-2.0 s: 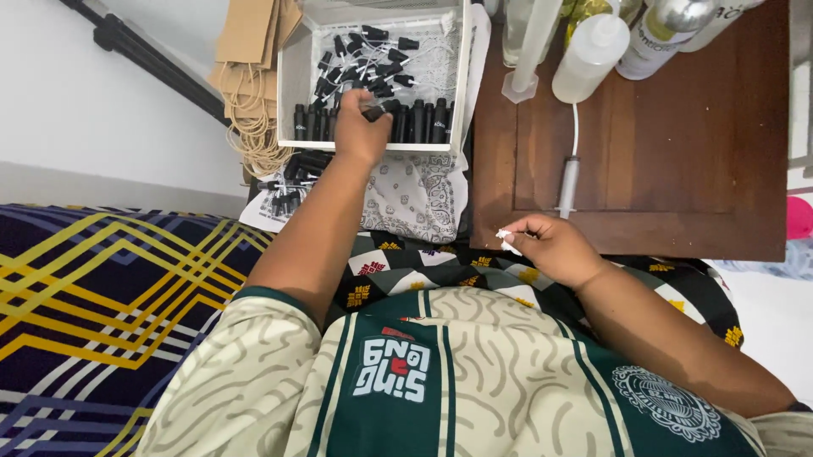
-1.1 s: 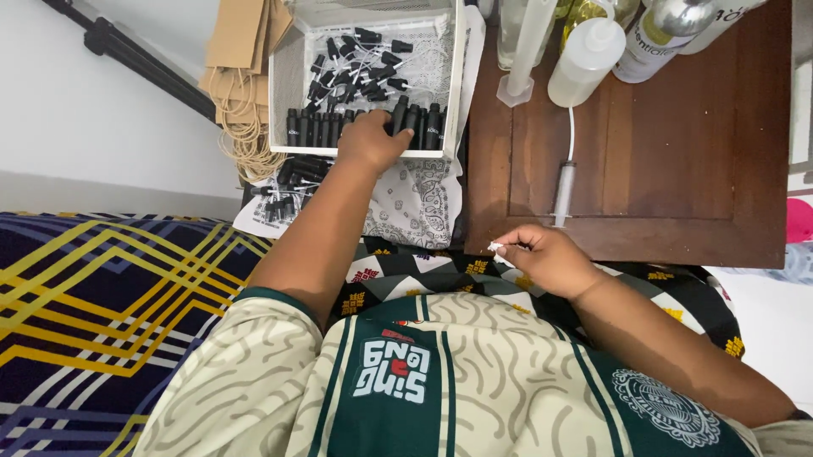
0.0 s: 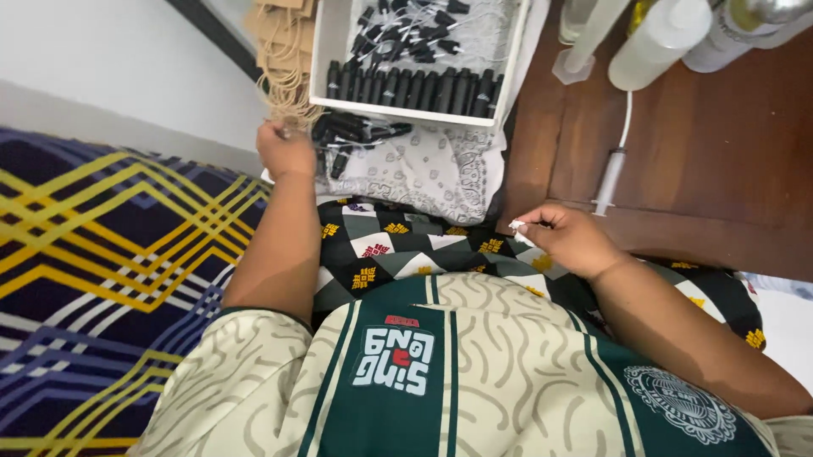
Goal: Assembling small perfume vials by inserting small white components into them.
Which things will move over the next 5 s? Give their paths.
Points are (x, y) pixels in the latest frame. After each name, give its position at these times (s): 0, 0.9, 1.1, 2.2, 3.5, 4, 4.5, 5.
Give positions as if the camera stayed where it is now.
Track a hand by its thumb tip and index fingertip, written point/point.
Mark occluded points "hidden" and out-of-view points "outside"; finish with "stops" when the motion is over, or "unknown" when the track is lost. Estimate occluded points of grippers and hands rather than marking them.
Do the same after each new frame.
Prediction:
crumpled white tissue: (520, 231) (532, 238) (531, 238) (480, 278) (530, 248) (513, 240) (477, 294) (521, 265)
black spray pump with dip tube: hidden (298, 138) (316, 150) (459, 258) (479, 291) (426, 270) (458, 274) (489, 263)
left hand: (295, 133)/(285, 128) (306, 145)/(296, 133) (322, 156)/(312, 148) (464, 251)/(470, 245) (478, 294)/(484, 294) (425, 246)/(440, 239) (458, 272)/(462, 240) (492, 281)/(487, 257)
right hand: (521, 228)/(516, 222) (532, 237)/(530, 228) (533, 236)/(531, 228) (488, 279)/(480, 275) (527, 246)/(521, 237) (522, 239)/(503, 225) (457, 297)/(462, 276) (499, 262)/(500, 260)

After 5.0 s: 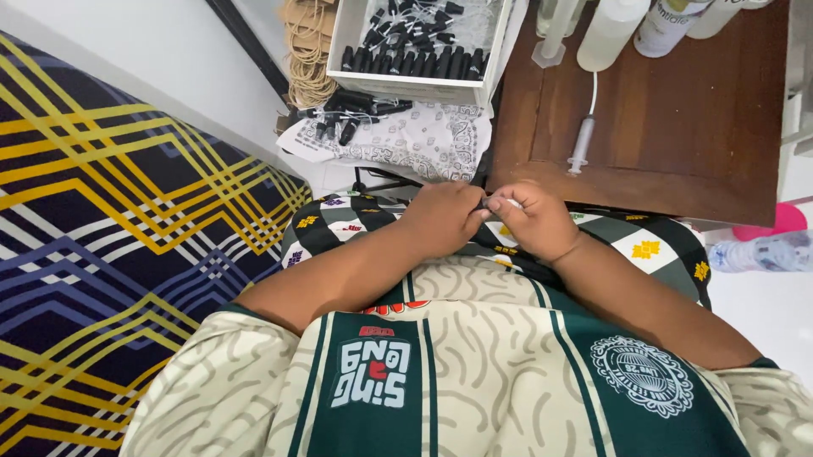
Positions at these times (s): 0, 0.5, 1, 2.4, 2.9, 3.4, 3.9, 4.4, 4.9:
crumpled white tissue: (511, 203) (503, 202) (499, 213) (629, 148) (633, 162) (631, 163) (631, 166) (635, 167) (587, 165)
black spray pump with dip tube: (483, 202) (477, 208) hidden (374, 144) (372, 148) (368, 152) (369, 152) (376, 152) (416, 142)
small clear plastic cap: (475, 209) (488, 202) hidden hidden (605, 160) stops
left hand: (485, 214)/(481, 198) (478, 203)/(477, 229) (499, 211)/(486, 226) (362, 128)/(372, 137) (368, 140)/(368, 145) (366, 143)/(364, 149) (366, 139)/(366, 149) (374, 143)/(373, 149) (424, 147)/(430, 145)
right hand: (491, 200)/(492, 201) (484, 206)/(483, 200) (493, 201)/(510, 223) (603, 140)/(624, 160) (607, 152)/(628, 158) (612, 150)/(623, 162) (620, 160)/(621, 167) (622, 160)/(626, 164) (593, 168)/(589, 149)

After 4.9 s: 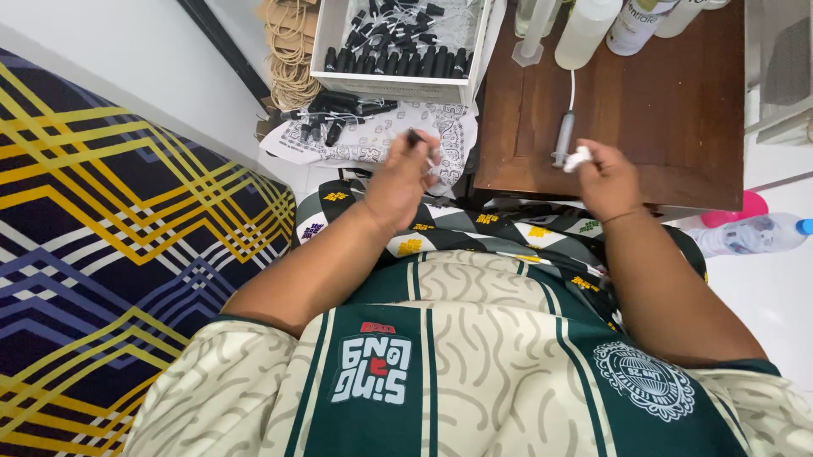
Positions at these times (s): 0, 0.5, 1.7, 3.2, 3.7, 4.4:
crumpled white tissue: (577, 159) (497, 209) (536, 189) (514, 209) (522, 193) (522, 189)
black spray pump with dip tube: (414, 138) (480, 195) hidden hidden hidden hidden
small clear plastic cap: (596, 153) (599, 153) (599, 153) (503, 202) hidden hidden
left hand: (422, 143)/(428, 141) (487, 204)/(486, 186) (408, 85)/(407, 82) (501, 221)/(515, 181) (432, 172)/(434, 162) (285, 119)/(276, 115)
right hand: (582, 161)/(578, 143) (504, 209)/(497, 198) (538, 184)/(535, 183) (502, 203)/(494, 196) (525, 194)/(510, 182) (523, 191)/(523, 188)

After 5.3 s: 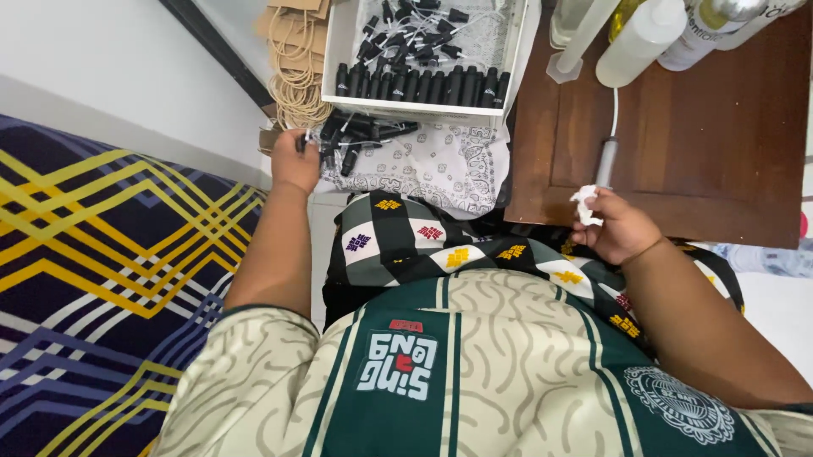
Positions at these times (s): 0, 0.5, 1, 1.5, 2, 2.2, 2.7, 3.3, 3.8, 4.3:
crumpled white tissue: (586, 206) (576, 211) (551, 232) (565, 243) (592, 218) (621, 202) (540, 281) (568, 284) (610, 211) hidden
black spray pump with dip tube: (301, 143) (402, 159) (532, 241) (545, 247) (542, 265) (517, 257) (528, 256) (551, 256) (504, 228) (500, 123)
small clear plastic cap: hidden hidden hidden hidden hidden hidden hidden (565, 263) (600, 219) (627, 184)
left hand: (314, 144)/(309, 137) (399, 131)/(420, 134) (533, 233)/(532, 230) (548, 248)/(541, 249) (544, 263)/(543, 265) (531, 236)/(532, 228) (539, 227)/(538, 221) (552, 268)/(544, 248) (504, 225)/(503, 243) (490, 133)/(517, 120)
right hand: (582, 201)/(579, 197) (572, 210)/(572, 189) (549, 229)/(556, 217) (564, 235)/(571, 228) (591, 211)/(604, 207) (622, 195)/(635, 184) (526, 274)/(520, 264) (554, 257)/(559, 278) (619, 204)/(618, 206) (622, 181)/(633, 192)

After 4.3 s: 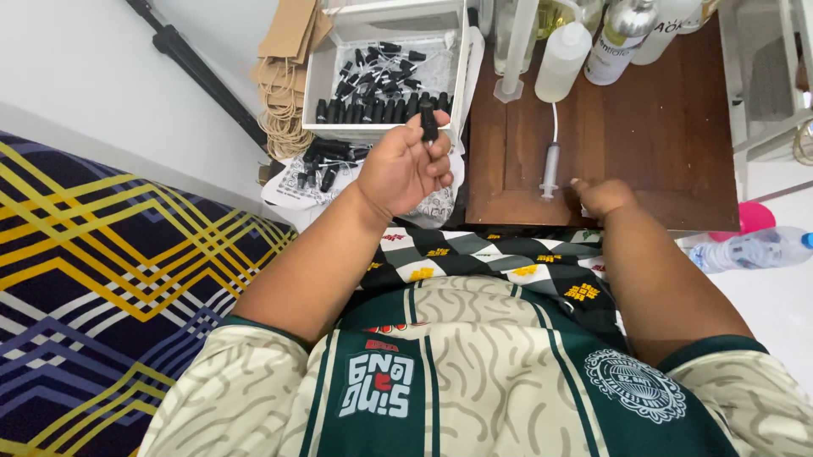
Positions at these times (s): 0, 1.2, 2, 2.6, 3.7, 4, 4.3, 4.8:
crumpled white tissue: hidden (498, 182) (573, 188) (576, 187) (554, 188) (491, 205) (475, 211) (478, 221)
black spray pump with dip tube: (429, 124) (476, 163) (389, 141) (366, 152) (374, 163) (443, 189) (459, 201) (417, 169)
left hand: (422, 132)/(444, 121) (491, 178)/(496, 154) (378, 133)/(396, 130) (352, 141)/(369, 146) (361, 154)/(377, 158) (448, 186)/(457, 190) (467, 207)/(471, 199) (425, 168)/(430, 166)
right hand: (571, 183)/(587, 194) (497, 187)/(491, 180) (578, 184)/(568, 179) (580, 187)/(579, 171) (552, 198)/(552, 179) (491, 206)/(484, 200) (467, 216)/(465, 211) (474, 226)/(468, 228)

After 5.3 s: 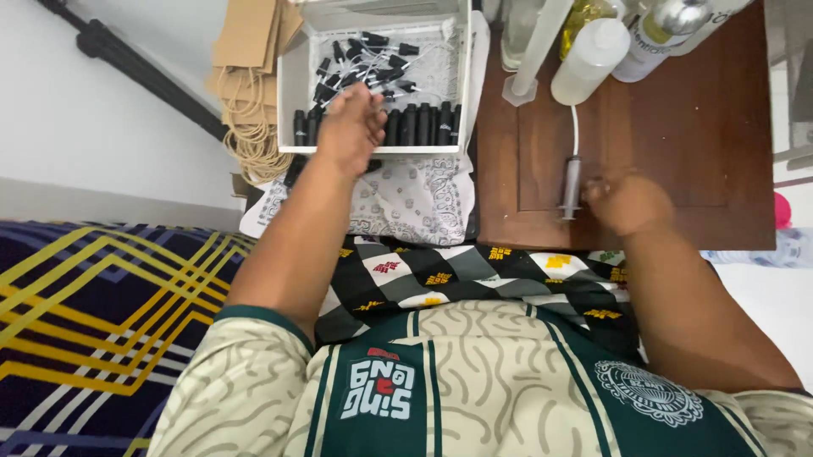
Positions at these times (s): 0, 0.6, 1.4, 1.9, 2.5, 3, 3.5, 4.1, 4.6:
crumpled white tissue: hidden hidden (554, 269) (538, 279) (526, 295) (527, 286) (550, 190) (516, 215) (547, 218)
small clear plastic cap: (593, 197) (594, 195) (531, 275) (515, 291) (517, 301) (515, 281) hidden hidden (465, 221)
left hand: (360, 87)/(368, 86) (392, 141)/(397, 132) (514, 256)/(510, 248) (524, 294)/(509, 276) (524, 304)/(519, 285) (510, 269)/(514, 275) (539, 180)/(546, 180) (519, 239)/(505, 209) (470, 220)/(473, 200)
right hand: (595, 187)/(594, 182) (587, 197)/(588, 193) (536, 270)/(531, 259) (542, 291)/(539, 256) (528, 303)/(529, 290) (527, 297)/(522, 282) (569, 195)/(557, 186) (518, 214)/(520, 214) (558, 223)/(556, 219)

